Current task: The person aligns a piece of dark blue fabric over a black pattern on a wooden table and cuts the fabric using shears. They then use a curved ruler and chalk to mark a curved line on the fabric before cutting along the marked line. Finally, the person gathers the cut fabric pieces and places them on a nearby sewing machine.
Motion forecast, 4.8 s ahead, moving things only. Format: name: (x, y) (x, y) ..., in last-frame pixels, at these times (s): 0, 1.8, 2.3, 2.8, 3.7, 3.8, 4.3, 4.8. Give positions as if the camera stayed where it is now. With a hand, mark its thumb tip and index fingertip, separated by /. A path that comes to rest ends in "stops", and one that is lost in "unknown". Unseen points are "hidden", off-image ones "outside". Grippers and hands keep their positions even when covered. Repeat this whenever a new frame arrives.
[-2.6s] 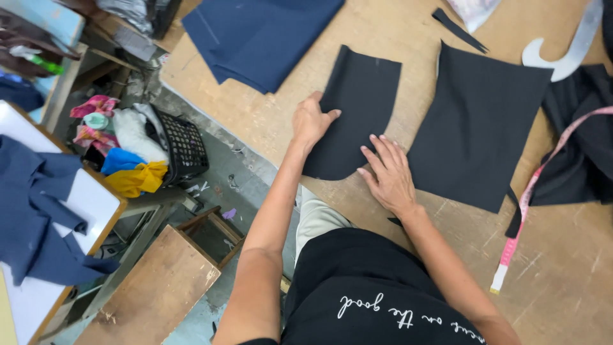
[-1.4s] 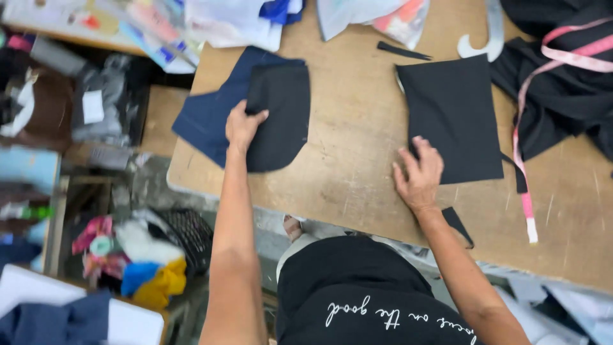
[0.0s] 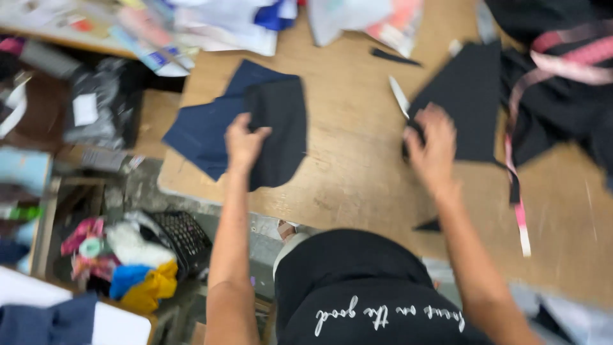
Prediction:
black curved pocket piece: (278, 130) hidden hidden (261, 202) hidden hidden hidden hidden
long navy fabric piece: (67, 321) (67, 321) (67, 321) (67, 321) outside outside outside outside
left hand: (270, 128)/(253, 114) outside outside outside (41, 324)/(37, 323) (23, 333)/(21, 333) outside outside

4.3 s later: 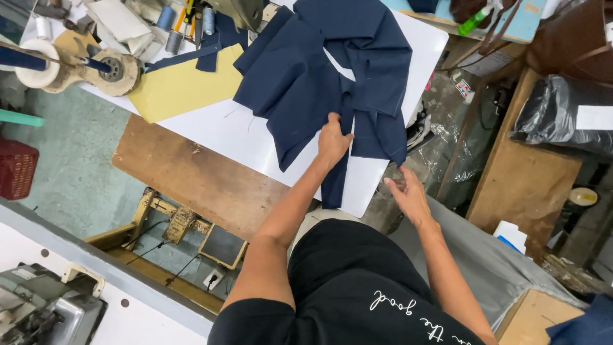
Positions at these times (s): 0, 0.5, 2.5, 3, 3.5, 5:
wide navy fabric panel: (289, 88) (289, 88) (263, 63) (315, 141) stops
long navy fabric piece: (338, 158) (365, 169) hidden (461, 110) (453, 140) (245, 197)
left hand: (350, 136)/(337, 119) (373, 143)/(359, 121) (237, 56)/(230, 43) (347, 98)/(346, 87) (452, 157)/(460, 145) (183, 180)/(234, 162)
right hand: (385, 179)/(398, 167) (363, 175)/(369, 152) unknown

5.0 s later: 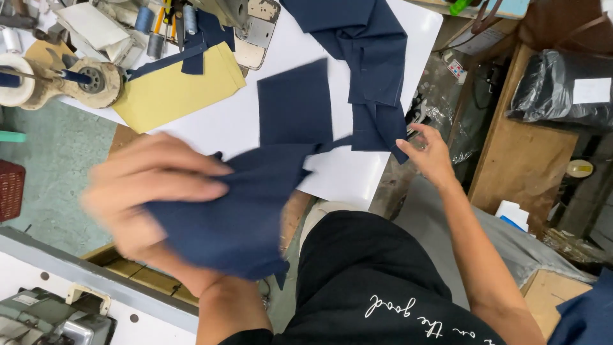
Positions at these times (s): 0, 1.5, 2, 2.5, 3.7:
long navy fabric piece: (239, 206) (253, 83) stops
long navy fabric piece: (375, 58) (345, 74) (311, 62) hidden (260, 94)
right hand: (398, 141)/(408, 127) (417, 177)/(414, 175) (404, 164)/(398, 156) (410, 187)/(404, 174) (476, 175)/(484, 172)

